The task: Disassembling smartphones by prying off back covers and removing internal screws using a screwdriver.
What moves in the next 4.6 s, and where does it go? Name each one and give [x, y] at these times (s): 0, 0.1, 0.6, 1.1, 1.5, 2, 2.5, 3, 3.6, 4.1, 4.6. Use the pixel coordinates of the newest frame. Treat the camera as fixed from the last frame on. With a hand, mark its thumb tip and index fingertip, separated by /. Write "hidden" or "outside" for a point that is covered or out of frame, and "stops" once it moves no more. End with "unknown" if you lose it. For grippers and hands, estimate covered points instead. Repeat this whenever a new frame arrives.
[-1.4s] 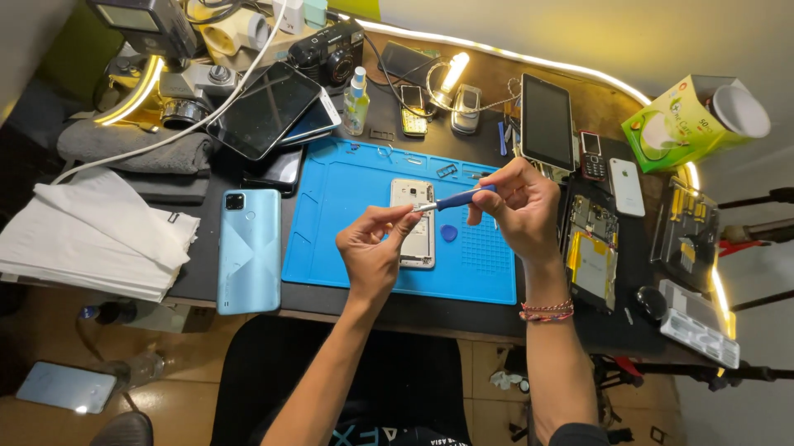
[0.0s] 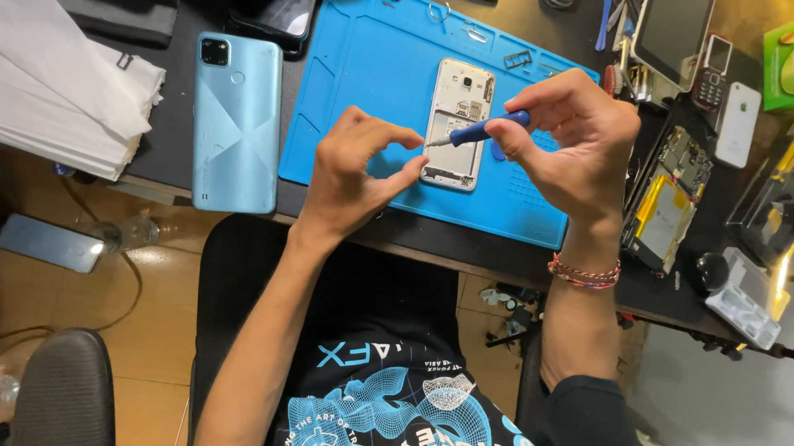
right hand: [487, 123]/[515, 106] [487, 117]/[513, 101] [485, 118]/[511, 103] [487, 117]/[511, 103] [491, 116]/[517, 105] [495, 120]/[517, 103] [483, 141]/[507, 107] [489, 148]/[506, 114] [496, 148]/[509, 112] stops

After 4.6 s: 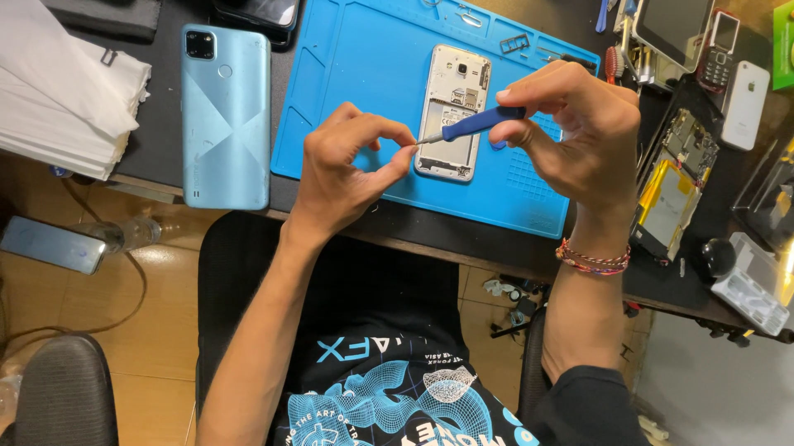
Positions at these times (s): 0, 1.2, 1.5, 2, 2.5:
right hand: [493, 136]/[507, 101] [501, 133]/[516, 102] [507, 132]/[524, 99] stops

